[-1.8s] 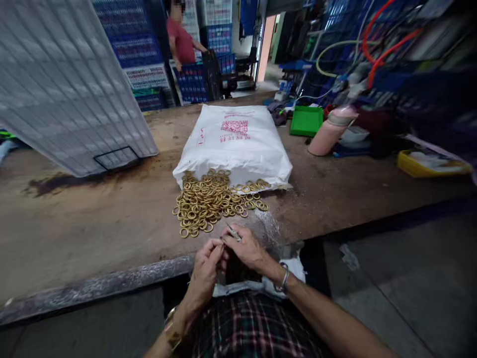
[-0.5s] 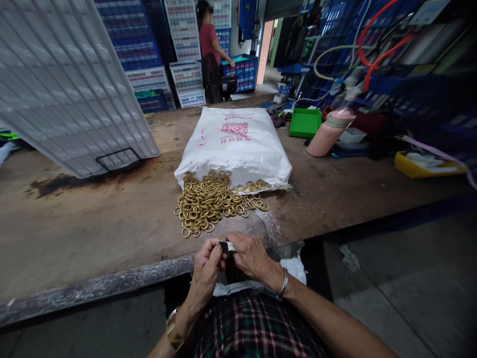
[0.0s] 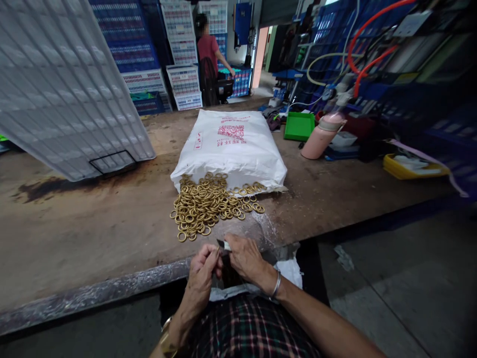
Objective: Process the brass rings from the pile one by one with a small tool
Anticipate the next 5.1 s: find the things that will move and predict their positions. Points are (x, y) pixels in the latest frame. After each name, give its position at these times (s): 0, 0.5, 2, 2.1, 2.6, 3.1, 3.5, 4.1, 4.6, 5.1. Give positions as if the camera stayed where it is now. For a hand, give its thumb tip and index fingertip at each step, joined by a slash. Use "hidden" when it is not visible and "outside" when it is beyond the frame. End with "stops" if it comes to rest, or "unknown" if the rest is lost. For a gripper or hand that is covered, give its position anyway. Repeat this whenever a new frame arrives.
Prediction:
small snips with white handle: (224, 245) (241, 211) (228, 232) (231, 229) (225, 243) (245, 215) (242, 215) (233, 225) (234, 224) (229, 231)
brass ring: hidden hidden (220, 241) (219, 239) (218, 244) (217, 246) (212, 253) hidden hidden hidden
left hand: (222, 249)/(221, 261) (219, 247)/(221, 247) (220, 238)/(221, 246) (220, 238)/(221, 248) (219, 238)/(219, 249) (217, 242)/(220, 250) (217, 241)/(216, 242) (222, 241)/(220, 233) (220, 244)/(220, 243) (220, 243)/(222, 245)
right hand: (234, 247)/(226, 243) (240, 213)/(240, 210) (220, 232)/(223, 241) (224, 229)/(223, 237) (232, 248)/(225, 247) (246, 218)/(244, 214) (245, 219)/(243, 213) (224, 233)/(225, 233) (223, 230)/(224, 237) (221, 235)/(226, 243)

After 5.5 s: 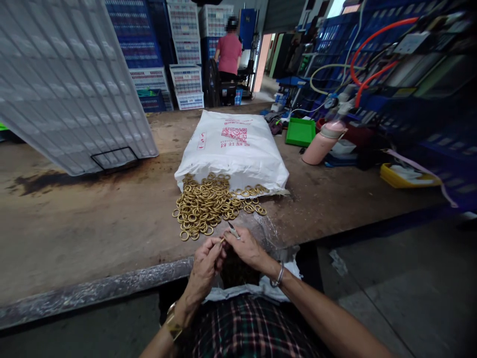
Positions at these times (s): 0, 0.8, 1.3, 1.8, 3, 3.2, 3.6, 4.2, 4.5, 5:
small snips with white handle: (233, 231) (227, 243) (227, 244) (225, 241) (236, 228) (237, 228) (232, 231) (227, 245) (226, 247) (236, 214)
brass ring: hidden hidden hidden hidden (223, 242) (222, 240) (223, 243) (221, 247) (221, 249) (215, 262)
left hand: (222, 240)/(224, 248) (220, 240)/(220, 249) (221, 241)/(221, 251) (225, 246)/(224, 257) (223, 244)/(222, 237) (223, 246)/(224, 244) (224, 245)/(225, 252) (220, 242)/(221, 254) stops
right hand: (225, 232)/(225, 241) (234, 247)/(226, 247) (234, 247)/(226, 246) (237, 245)/(232, 241) (226, 239)/(225, 235) (225, 235)/(227, 238) (225, 237)/(230, 244) (232, 250)/(226, 250) (233, 251)/(225, 248) (236, 216)/(236, 213)

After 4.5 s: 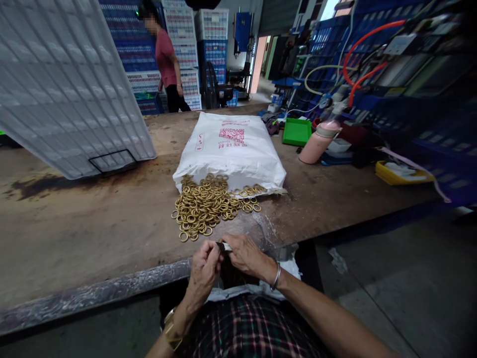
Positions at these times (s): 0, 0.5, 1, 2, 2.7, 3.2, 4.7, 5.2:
small snips with white handle: (225, 247) (234, 214) (238, 220) (227, 227) (222, 243) (222, 242) (241, 211) (242, 221)
brass ring: (220, 249) (214, 262) (209, 258) hidden hidden hidden hidden hidden
brass ring: hidden hidden (226, 224) (219, 239) (216, 243) (216, 244) hidden hidden
left hand: (221, 243)/(219, 255) (216, 243)/(220, 252) (213, 238)/(211, 241) (219, 238)/(221, 243) (215, 238)/(214, 244) (217, 241)/(214, 251) (235, 262)/(233, 281) (228, 241)/(225, 233)
right hand: (232, 251)/(224, 248) (235, 216)/(234, 213) (230, 220)/(229, 227) (219, 231)/(221, 240) (226, 246)/(220, 249) (230, 246)/(222, 243) (237, 208)/(231, 205) (234, 223)/(231, 222)

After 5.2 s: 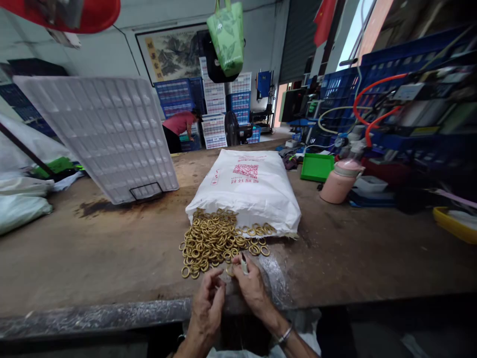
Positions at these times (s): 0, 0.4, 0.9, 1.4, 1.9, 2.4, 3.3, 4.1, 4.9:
small snips with white handle: (244, 265) (245, 272) (246, 277) (246, 276) (232, 292) (232, 292) (239, 254) (241, 263) (243, 261)
brass ring: (230, 271) (231, 285) (234, 289) (230, 285) (225, 291) (224, 291) (210, 304) hidden hidden
left hand: (225, 286)/(224, 275) (230, 286)/(234, 289) (236, 285)/(235, 289) (229, 286)/(229, 294) (225, 285)/(224, 295) (225, 288)/(222, 298) (215, 284)/(212, 292) (230, 267)/(230, 274) (226, 279)/(228, 270)
right hand: (235, 265)/(232, 264) (231, 275)/(233, 283) (237, 276)/(238, 289) (236, 276)/(233, 287) (239, 300)/(228, 295) (239, 300)/(229, 295) (240, 259)/(238, 252) (234, 270)/(232, 272) (232, 267)/(232, 268)

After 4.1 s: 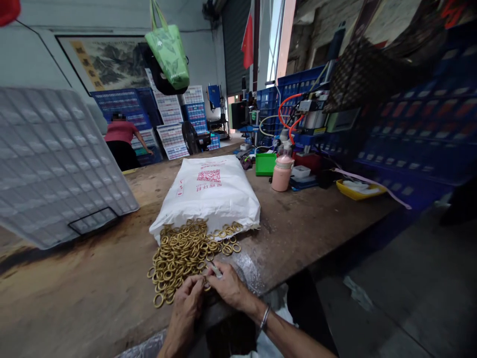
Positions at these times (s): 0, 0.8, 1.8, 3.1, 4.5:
small snips with white handle: (215, 270) (218, 266) (214, 283) hidden (208, 284)
brass ring: (206, 282) (206, 282) (204, 288) (193, 291) (194, 301)
left hand: (204, 277)/(207, 285) (203, 291)/(204, 281) (200, 286)/(200, 295) (188, 293)/(189, 302) (191, 295)/(191, 294)

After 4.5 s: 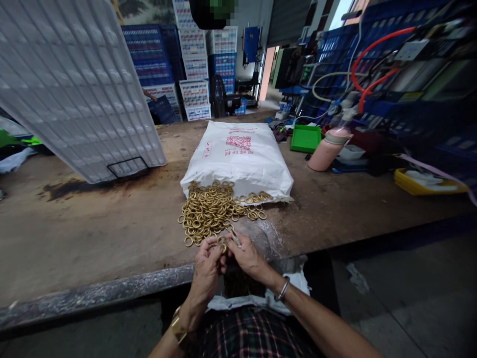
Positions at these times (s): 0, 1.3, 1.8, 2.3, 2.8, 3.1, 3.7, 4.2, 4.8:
small snips with white handle: (236, 238) (230, 248) (236, 224) (235, 223) (235, 239) (236, 236) (234, 243) (232, 237) (228, 221)
brass ring: (223, 248) (224, 248) (224, 250) (211, 261) hidden hidden hidden hidden hidden
brass ring: hidden hidden hidden (232, 229) (224, 242) (225, 244) (225, 245) (227, 249) (215, 269)
left hand: (223, 243)/(220, 242) (225, 245)/(223, 254) (223, 246)/(225, 256) (217, 247)/(213, 249) (221, 240)/(221, 244) (223, 243)/(224, 251) (222, 243)/(222, 252) (227, 249)/(225, 260) (221, 249)/(222, 248)
right hand: (226, 239)/(226, 246) (237, 255)/(228, 254) (237, 228)/(236, 226) (238, 228)/(235, 225) (228, 239)/(225, 241) (227, 236)/(230, 244) (231, 244)/(230, 250) (238, 243)/(232, 241) (230, 223)/(228, 220)

